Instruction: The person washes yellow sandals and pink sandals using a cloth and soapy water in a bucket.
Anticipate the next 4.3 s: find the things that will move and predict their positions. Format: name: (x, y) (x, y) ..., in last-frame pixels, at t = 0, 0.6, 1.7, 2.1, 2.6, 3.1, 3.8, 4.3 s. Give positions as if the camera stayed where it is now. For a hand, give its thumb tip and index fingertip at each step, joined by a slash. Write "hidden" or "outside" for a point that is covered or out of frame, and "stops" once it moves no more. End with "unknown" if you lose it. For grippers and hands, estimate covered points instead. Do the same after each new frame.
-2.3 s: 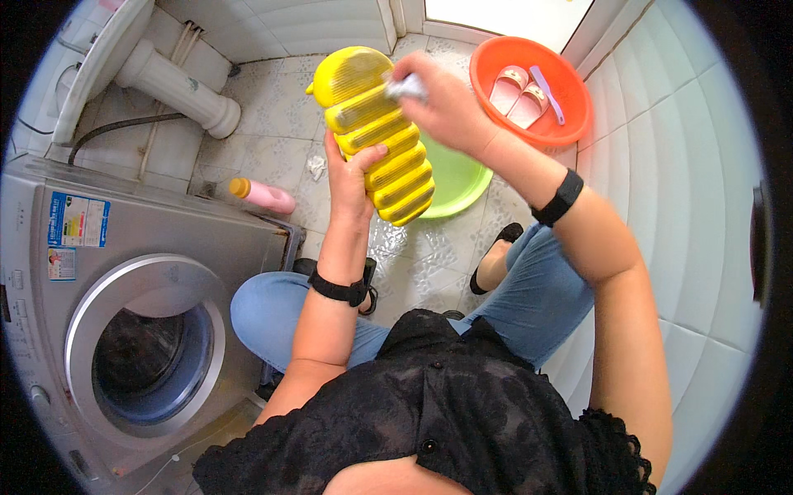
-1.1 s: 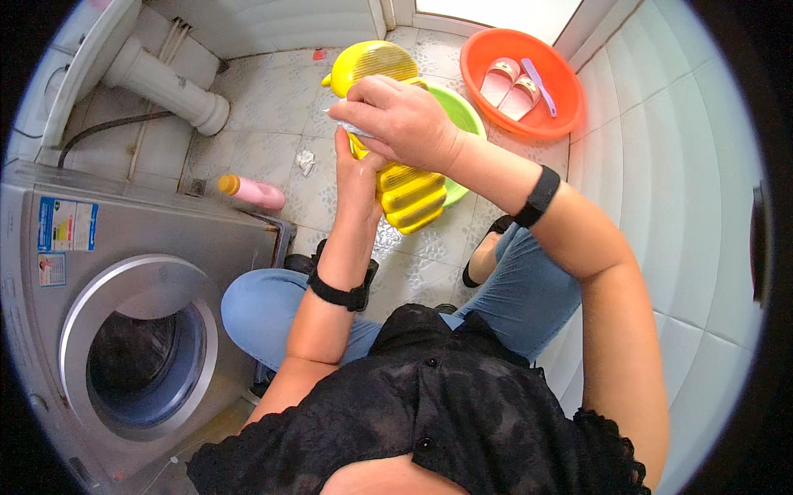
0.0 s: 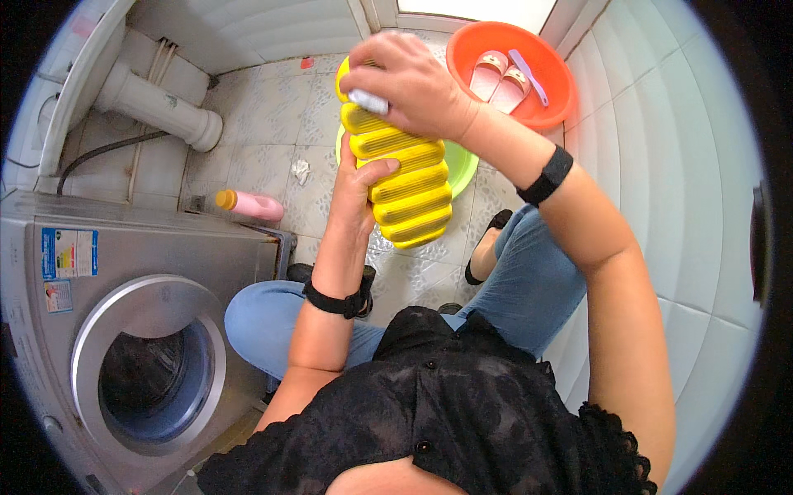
yellow caterpillar sandal: (396, 151) (379, 136) (389, 148) (395, 163) (370, 165) (381, 158) (368, 158) (375, 108)
white cleaning cloth: (368, 101) (400, 41) (390, 43) (380, 43) (354, 80) (380, 37) (364, 75) (414, 71)
left hand: (392, 163)/(365, 119) (385, 160)/(356, 117) (371, 167)/(372, 131) (368, 177)/(399, 144) (331, 162)/(374, 134) (340, 176)/(380, 132) (345, 171)/(368, 131) (391, 142)/(351, 103)
right hand: (370, 94)/(350, 82) (396, 51)/(397, 37) (386, 37)/(389, 36) (369, 48)/(367, 47) (354, 63)/(347, 52) (377, 47)/(365, 29) (367, 79)/(362, 56) (410, 72)/(408, 62)

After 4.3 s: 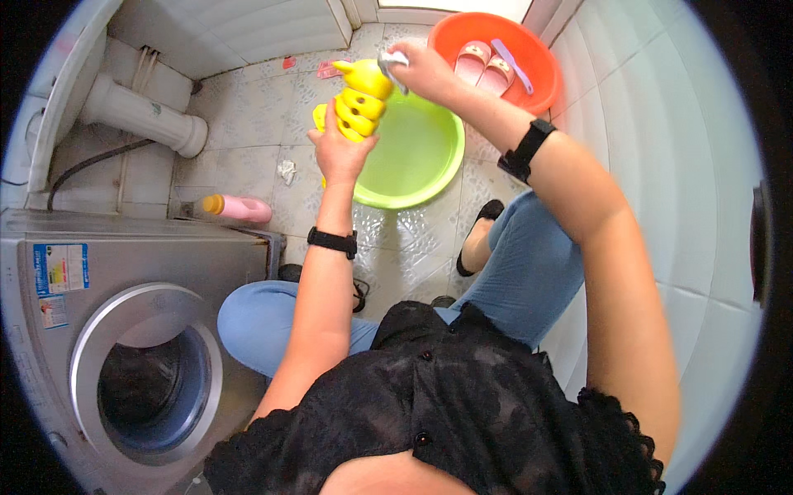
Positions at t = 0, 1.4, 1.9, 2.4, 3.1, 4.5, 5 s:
yellow caterpillar sandal: (356, 105) (393, 153) (393, 154) (397, 151) (390, 150) (386, 155) (389, 148)
white cleaning cloth: (393, 67) hidden hidden (413, 138) hidden hidden (401, 121)
left hand: (373, 139)/(331, 102) (386, 170)/(384, 151) (388, 163)/(380, 149) (398, 158)/(381, 145) (398, 161)/(396, 159) (401, 169)/(398, 164) (398, 149)/(395, 157)
right hand: (388, 67)/(387, 57) (415, 156)/(405, 145) (409, 143)/(398, 133) (407, 137)/(394, 132) (409, 153)/(405, 149) (403, 149)/(402, 145) (405, 122)/(389, 108)

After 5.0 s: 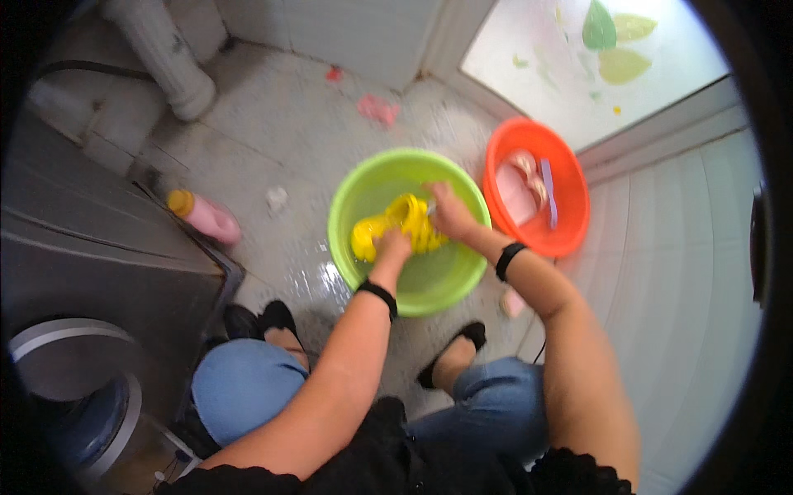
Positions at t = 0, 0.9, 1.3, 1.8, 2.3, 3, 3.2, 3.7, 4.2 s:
yellow caterpillar sandal: (399, 225) (407, 227) (413, 228) (417, 235) (416, 236) (416, 235) (407, 231) (400, 227) (400, 235)
white cleaning cloth: (431, 209) (430, 232) (439, 247) (449, 264) (450, 273) (460, 208) (452, 204) (442, 219) hidden
left hand: (409, 232)/(400, 236) (413, 246)/(405, 245) (418, 238)/(416, 241) (427, 270)/(422, 243) (429, 271)/(424, 248) (440, 264)/(423, 239) (435, 242)/(424, 232) (422, 235)/(413, 230) (421, 236)/(415, 233)
right hand: (435, 212)/(426, 189) (425, 245)/(416, 239) (424, 218)/(410, 203) (452, 266)/(450, 256) (448, 268)/(440, 265) (459, 210)/(458, 208) (459, 206)/(450, 198) (445, 224)/(439, 218) (441, 230)/(438, 222)

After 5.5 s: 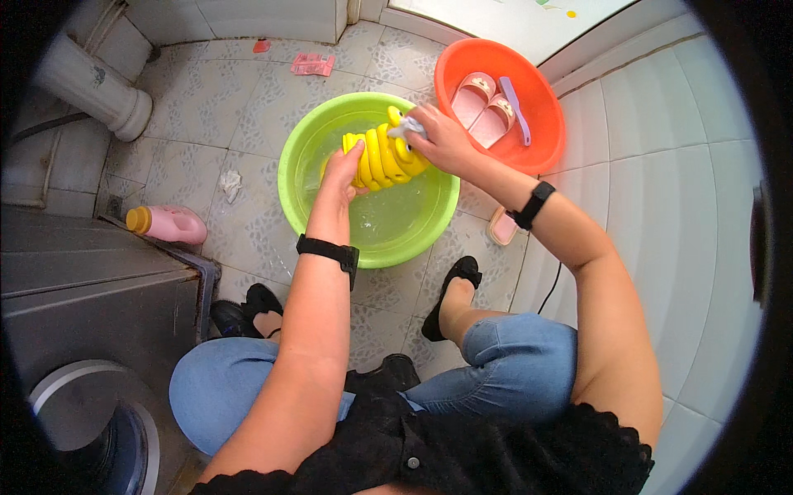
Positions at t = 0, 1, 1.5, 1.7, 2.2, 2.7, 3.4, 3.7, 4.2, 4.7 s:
yellow caterpillar sandal: (377, 156) (382, 147) (379, 167) (360, 164) (375, 159) (363, 177) (372, 202) (379, 201) (357, 189) (377, 181)
white cleaning cloth: (408, 127) (393, 90) (377, 101) (371, 105) (355, 116) (362, 133) (370, 153) (373, 161) (384, 142) (412, 182)
left hand: (361, 140)/(364, 141) (353, 140)/(384, 141) (341, 142)/(363, 141) (323, 144)/(347, 140) (331, 146)/(349, 140) (339, 150)/(358, 146) (344, 174)/(355, 172) (345, 177)/(357, 174) (325, 172)/(345, 163) (350, 156)/(355, 159)
right hand: (410, 132)/(410, 112) (389, 92)/(388, 78) (405, 164)/(398, 153) (397, 190)/(385, 185) (379, 121)/(375, 115) (358, 164)/(348, 157) (406, 187)/(397, 186) (393, 163)/(387, 161) (392, 140)/(390, 138) (408, 139)/(404, 131)

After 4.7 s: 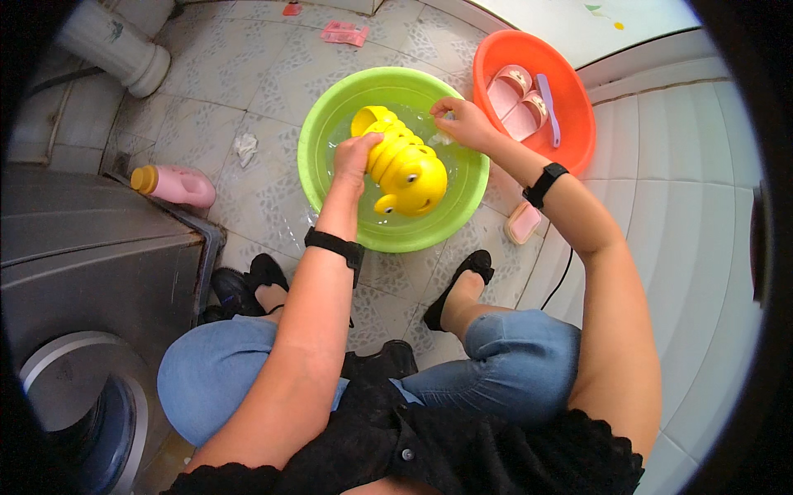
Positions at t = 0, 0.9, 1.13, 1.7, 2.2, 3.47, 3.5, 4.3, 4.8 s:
yellow caterpillar sandal: (400, 162) (378, 163) (386, 163) (391, 161) (401, 161) (394, 115) (379, 111) (327, 117) (388, 30)
white cleaning cloth: (440, 137) (440, 137) (440, 137) (440, 137) (440, 137) (437, 154) (436, 152) (421, 201) (421, 201)
left hand: (375, 132)/(379, 136) (368, 162)/(372, 154) (369, 161)/(371, 152) (369, 169)/(377, 171) (374, 140)/(381, 148) (405, 150)/(353, 82) (400, 148)/(345, 83) (295, 119)/(324, 100) outside
right hand: (437, 122)/(433, 113) (401, 186)/(396, 162) (405, 177)/(400, 151) (409, 177)/(413, 153) (411, 138)/(423, 153) (433, 105)/(423, 144) (433, 104)/(424, 141) (418, 133)/(408, 131) (464, 86)/(467, 53)

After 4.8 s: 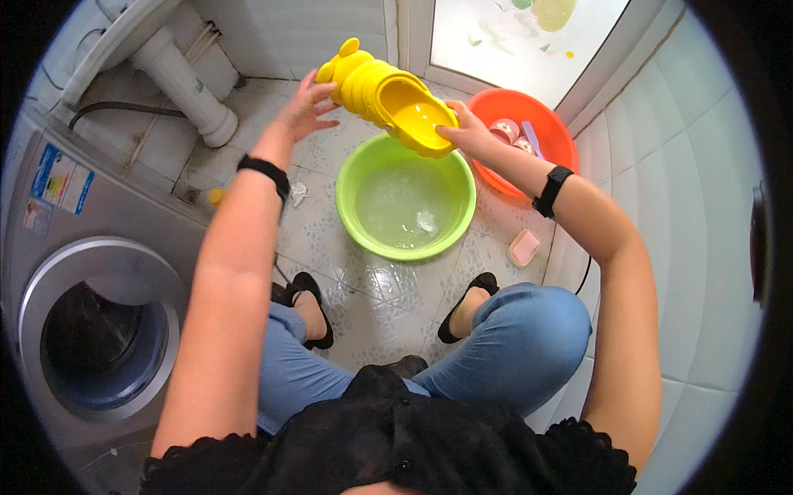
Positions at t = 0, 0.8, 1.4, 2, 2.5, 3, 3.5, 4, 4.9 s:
yellow caterpillar sandal: (390, 101) (332, 131) (257, 311) (218, 470) (209, 446) (216, 430) stops
left hand: (338, 82)/(330, 70) (326, 153)/(310, 108) (208, 360)/(216, 329) (227, 489)/(237, 473) (219, 457)/(228, 441) (244, 398)/(254, 398) (247, 237)/(252, 223) (383, 119)/(387, 118) (382, 214)/(387, 213)
right hand: (434, 127)/(437, 108) (446, 118)/(439, 93) (440, 134)/(434, 121) (449, 147)/(442, 140) (465, 147)/(458, 141) (488, 142)/(485, 139) (484, 141)/(483, 135) (563, 170)/(565, 173) (503, 140)/(505, 143)

